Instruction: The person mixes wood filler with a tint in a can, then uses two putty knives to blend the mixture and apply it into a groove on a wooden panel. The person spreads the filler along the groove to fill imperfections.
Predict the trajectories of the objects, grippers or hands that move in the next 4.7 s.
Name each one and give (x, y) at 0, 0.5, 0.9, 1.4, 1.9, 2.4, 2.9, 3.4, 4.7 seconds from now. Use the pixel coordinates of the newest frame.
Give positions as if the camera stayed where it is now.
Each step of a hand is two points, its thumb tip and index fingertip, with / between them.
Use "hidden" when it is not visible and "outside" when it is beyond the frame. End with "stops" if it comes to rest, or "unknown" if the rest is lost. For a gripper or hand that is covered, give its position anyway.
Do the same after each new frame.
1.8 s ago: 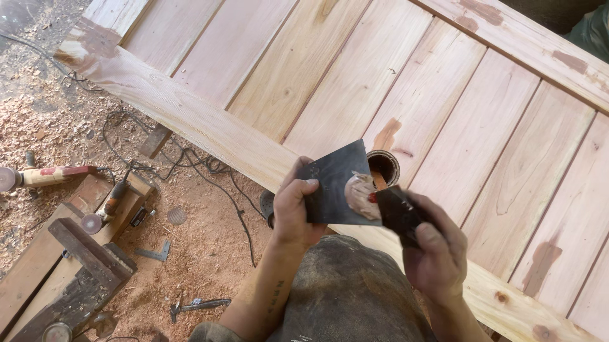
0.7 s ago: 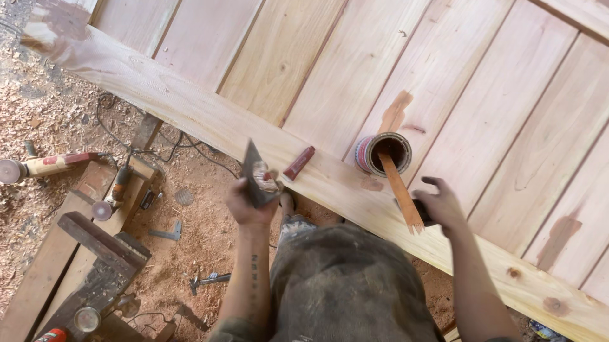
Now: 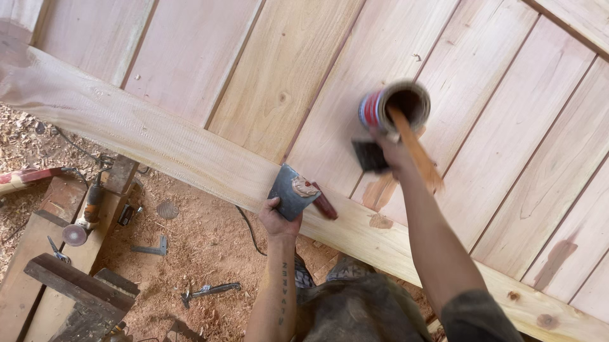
metal putty knife with filler blob: (292, 193) (315, 192) (357, 119) (352, 223) (367, 277) (366, 306) (367, 264) (359, 281) (307, 296)
dark metal putty knife: (370, 156) (388, 229) (419, 229) (476, 252) (502, 317) (480, 325) (457, 323) (458, 341) outside
open filler can with stir stick: (395, 107) (410, 61) stops
small red tint tube: (324, 202) (331, 188) (376, 110) (368, 127) stops
left hand: (274, 189)/(279, 164) (297, 186)/(310, 159) (335, 111)/(355, 79) (310, 218)/(334, 179) (325, 274)/(356, 234) (329, 294)/(353, 264) (335, 252)/(351, 237) (328, 280)/(344, 250) (285, 304)/(285, 267)
right hand: (359, 112)/(367, 115) (391, 198)/(383, 198) (448, 208)/(425, 208) (470, 249)/(487, 209) (487, 318)/(509, 249) (465, 328)/(480, 256) (433, 325)/(436, 264) outside outside

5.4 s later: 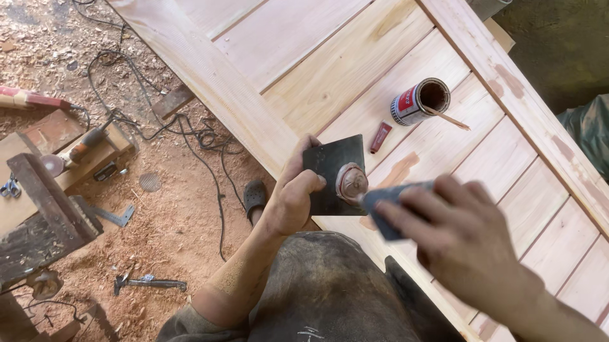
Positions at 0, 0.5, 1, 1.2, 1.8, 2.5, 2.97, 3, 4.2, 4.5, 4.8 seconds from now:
metal putty knife with filler blob: (336, 177) (339, 180) (345, 184) (347, 184) (348, 184) (345, 187) (344, 188) (345, 187) (341, 183) stops
dark metal putty knife: (395, 207) (381, 222) (389, 210) (407, 191) (395, 210) (413, 197) (405, 212) (412, 201) (396, 227) (400, 223) (408, 214)
right hand: (409, 224)/(380, 200) (407, 229)/(371, 205) (411, 226)/(380, 202) (420, 216)/(384, 194) (418, 229)/(383, 206) (425, 221)/(394, 203) (426, 225)/(388, 204) (429, 223)/(391, 202) (415, 228)/(380, 215) (417, 222)/(378, 210) (420, 224)/(386, 214)

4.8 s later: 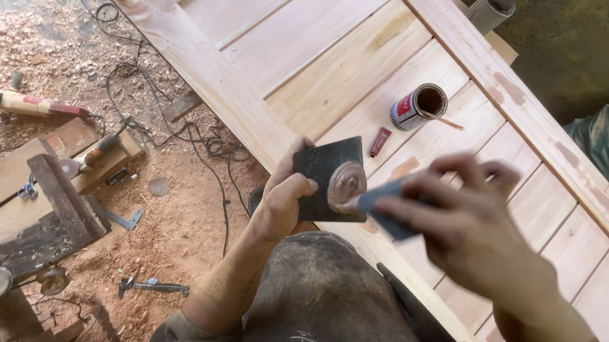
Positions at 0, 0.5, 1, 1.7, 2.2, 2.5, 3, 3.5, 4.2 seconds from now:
metal putty knife with filler blob: (330, 181) (331, 178) (329, 177) (335, 184) (342, 182) (339, 172) (353, 179) (339, 177) (359, 190)
dark metal putty knife: (394, 205) (387, 211) (382, 219) (409, 198) (409, 227) (421, 228) (411, 221) (396, 234) (399, 220)
left hand: (308, 182)/(322, 155) (311, 182)/(324, 150) (305, 178)/(320, 151) (302, 171)/(332, 144) (314, 170)/(338, 150) (313, 165)/(338, 143) (326, 186)/(333, 157) (311, 177)/(320, 148) (334, 184)/(346, 159)
right hand: (406, 216)/(373, 204) (403, 214)/(367, 200) (410, 221)/(373, 206) (400, 207)/(405, 196) (403, 267)/(399, 223) (428, 239)/(416, 217) (406, 236)/(410, 207) (394, 246)/(399, 219) (405, 204)/(392, 192)

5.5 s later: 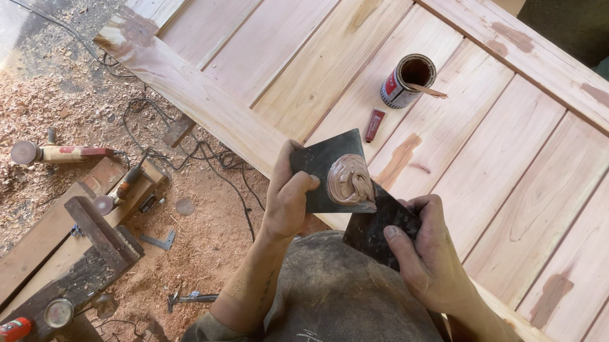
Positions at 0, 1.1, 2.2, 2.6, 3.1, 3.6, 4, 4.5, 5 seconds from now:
metal putty knife with filler blob: (332, 174) (344, 204) (353, 193) (343, 194) (332, 193) (340, 196) (343, 197) stops
dark metal putty knife: (379, 228) (436, 207) (422, 202) (384, 217) (380, 203) (394, 200) (403, 216) stops
left hand: (311, 177)/(312, 157) (316, 193)/(329, 176) (335, 196)/(339, 171) (327, 198)/(330, 168) (314, 198)/(318, 169) (323, 200)/(329, 171) (329, 202)/(335, 172) stops
right hand: (393, 225)/(405, 211) (435, 195)/(446, 164) (430, 216)/(429, 195) (415, 239)/(376, 211) (408, 215)/(366, 197) (421, 217)/(382, 199) (424, 233)/(381, 213) (437, 236)/(384, 218) (437, 230)/(386, 218)

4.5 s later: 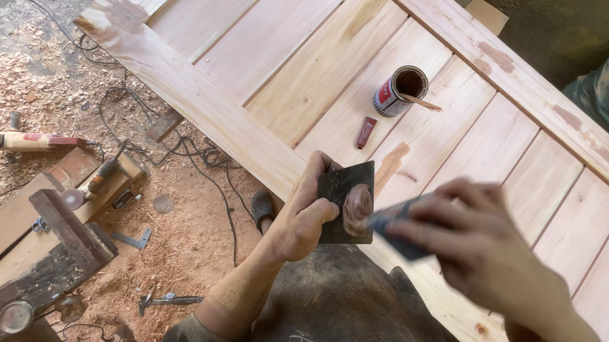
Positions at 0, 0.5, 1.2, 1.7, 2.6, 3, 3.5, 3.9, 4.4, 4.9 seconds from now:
metal putty knife with filler blob: (345, 203) (347, 202) (346, 201) (348, 205) (350, 197) (352, 203) (355, 206) (355, 204) (360, 204) (367, 205)
dark metal putty knife: (404, 226) (404, 226) (395, 235) (394, 236) (418, 216) (397, 235) (405, 219) (421, 232) (414, 246) (409, 249)
left hand: (330, 208)/(337, 180) (331, 207)/(340, 177) (328, 205)/(337, 175) (327, 207)/(339, 176) (331, 203)/(340, 171) (332, 204)/(344, 175) (334, 210)/(348, 177) (337, 209)/(349, 180) (342, 209)/(354, 179) (346, 207)/(360, 177)
right hand: (433, 244)/(385, 225) (433, 237)/(388, 225) (420, 245)/(381, 231) (426, 250)/(388, 230) (427, 235)/(397, 216) (415, 247)/(384, 227) (428, 242)/(400, 221) (424, 246)/(397, 232) (433, 258)/(402, 243) (439, 269)/(403, 241)

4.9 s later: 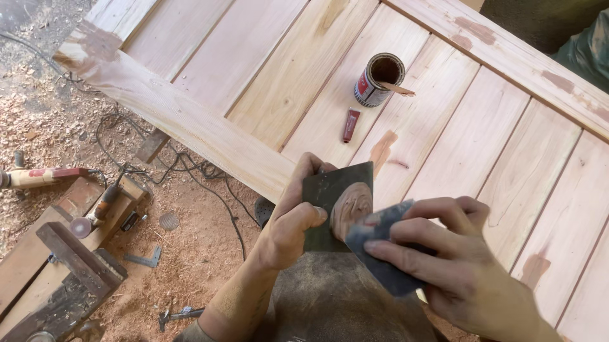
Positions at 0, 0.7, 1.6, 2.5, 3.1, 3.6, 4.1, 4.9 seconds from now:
metal putty knife with filler blob: (338, 206) (332, 207) (335, 198) (329, 205) (327, 202) (330, 194) (334, 193) (367, 194)
dark metal putty knife: (386, 246) (402, 207) (401, 238) (385, 243) (396, 220) (385, 218) (408, 240) (407, 218)
left hand: (316, 212)/(329, 179) (309, 216)/(323, 183) (314, 206)/(324, 175) (309, 213)/(319, 183) (306, 211)/(317, 180) (296, 189)/(313, 156) (304, 181)/(323, 154) (348, 179)/(350, 160)
right hand: (420, 262)/(377, 239) (419, 228)/(381, 210) (434, 257)/(399, 234) (412, 253)/(371, 239) (409, 226)/(373, 215) (381, 231)/(383, 219) (398, 265)/(396, 239) (415, 199)/(406, 188)

